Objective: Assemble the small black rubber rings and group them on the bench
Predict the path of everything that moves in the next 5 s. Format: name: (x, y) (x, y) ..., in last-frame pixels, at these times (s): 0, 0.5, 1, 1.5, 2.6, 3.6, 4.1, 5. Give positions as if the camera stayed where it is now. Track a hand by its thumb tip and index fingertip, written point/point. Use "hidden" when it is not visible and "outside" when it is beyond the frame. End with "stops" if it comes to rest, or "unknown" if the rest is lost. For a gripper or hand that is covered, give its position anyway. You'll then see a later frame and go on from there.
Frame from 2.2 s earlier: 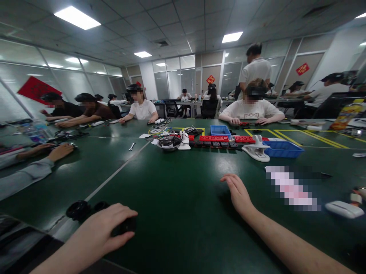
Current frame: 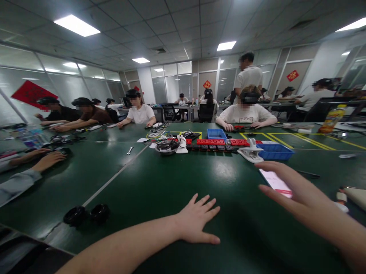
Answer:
black rubber ring: hidden hidden hidden (212, 194) (206, 191) (210, 193) (204, 196) (207, 193)

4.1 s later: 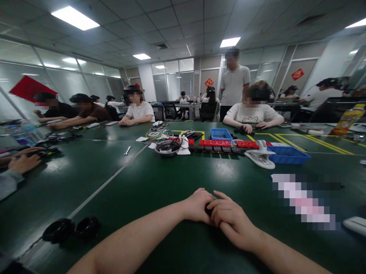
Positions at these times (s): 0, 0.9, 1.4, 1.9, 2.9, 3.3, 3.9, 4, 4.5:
black rubber ring: (211, 211) (214, 206) (217, 207) (219, 211) (220, 206) (216, 209) stops
left hand: (216, 226)/(214, 214) (218, 218)/(214, 203) (222, 229)/(215, 201) (222, 226)/(216, 207) (227, 230)/(216, 206) (217, 223)/(215, 207) (221, 228)/(217, 202) (223, 229)/(216, 202) (217, 222)/(217, 206)
right hand: (223, 221)/(217, 232) (218, 208)/(212, 203) (213, 212)/(212, 199) (213, 208)/(215, 205) (210, 210)/(215, 199) (215, 209)/(214, 203) (209, 218)/(211, 200) (209, 214)/(214, 200) (217, 209)/(211, 202)

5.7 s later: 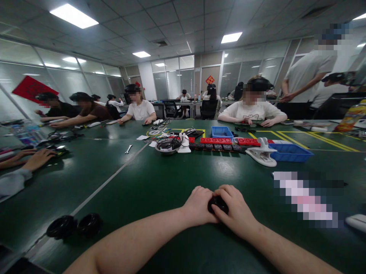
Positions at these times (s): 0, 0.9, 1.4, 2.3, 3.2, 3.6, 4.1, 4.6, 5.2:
left hand: (220, 219)/(214, 203) (226, 226)/(215, 203) (218, 223)/(215, 209) (223, 224)/(216, 202) (222, 226)/(221, 200) (225, 224)/(216, 201) (220, 224)/(217, 203) (218, 227)/(221, 203) (225, 225)/(216, 204)
right hand: (217, 206)/(214, 200) (211, 205)/(216, 198) (218, 210)/(211, 205) (212, 205)/(215, 198) (216, 214)/(211, 200) (212, 207)/(214, 199) (217, 209)/(212, 205) (219, 216)/(210, 208) (213, 206)/(215, 201)

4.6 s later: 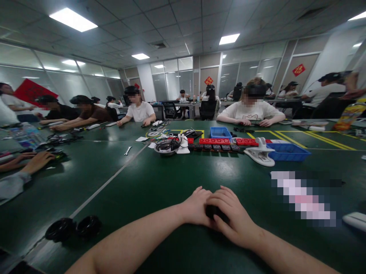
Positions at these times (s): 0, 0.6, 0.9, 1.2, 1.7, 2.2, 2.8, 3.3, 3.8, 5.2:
left hand: (217, 227)/(219, 203) (223, 225)/(214, 204) (220, 224)/(214, 207) (219, 229)/(218, 207) (225, 229)/(218, 201) (218, 225)/(214, 209) (222, 230)/(217, 202) (219, 224)/(216, 207) (219, 229)/(219, 206) unknown
right hand: (217, 216)/(207, 208) (211, 206)/(213, 202) (215, 210)/(211, 207) (221, 223)/(211, 225) (208, 209)/(213, 201) (216, 213)/(211, 210) (209, 211)/(212, 202) (213, 208)/(212, 205) (217, 219)/(210, 216) (214, 218)/(209, 211)

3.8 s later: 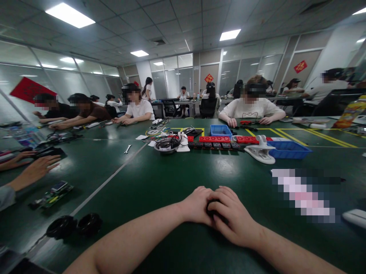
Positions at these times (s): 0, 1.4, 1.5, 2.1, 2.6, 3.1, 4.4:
black rubber ring: (214, 211) (216, 211) (216, 208) (215, 203) (215, 209) (217, 203) (218, 203)
right hand: (217, 217)/(210, 213) (214, 216)/(209, 209) (210, 210)/(212, 201) (214, 205)/(213, 198) (216, 215)/(207, 205) (211, 204)/(214, 199) (211, 204)/(216, 198)

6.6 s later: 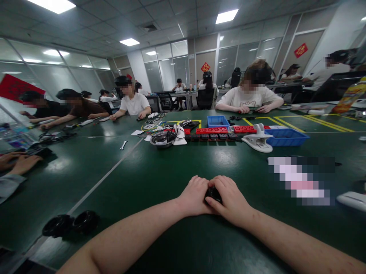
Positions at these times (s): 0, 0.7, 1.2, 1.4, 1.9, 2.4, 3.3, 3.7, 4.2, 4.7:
black rubber ring: (213, 195) (207, 197) (213, 195) (214, 195) (212, 198) (212, 198) (209, 199) (213, 197) (214, 193) (206, 197)
left hand: (219, 213)/(212, 192) (212, 209)/(209, 198) (218, 212)/(211, 191) (218, 210)/(211, 192) (213, 209)/(209, 198) (215, 212)/(214, 193) (213, 211)/(210, 199) (217, 216)/(216, 190) (218, 209)/(211, 192) (211, 209)/(211, 199)
right hand: (206, 197)/(209, 190) (216, 206)/(210, 213) (207, 197)/(209, 189) (207, 196)/(210, 190) (214, 201)/(205, 196) (210, 202)/(204, 191) (218, 207)/(210, 210) (209, 199)/(208, 189) (208, 194)/(212, 189) (216, 209)/(211, 217)

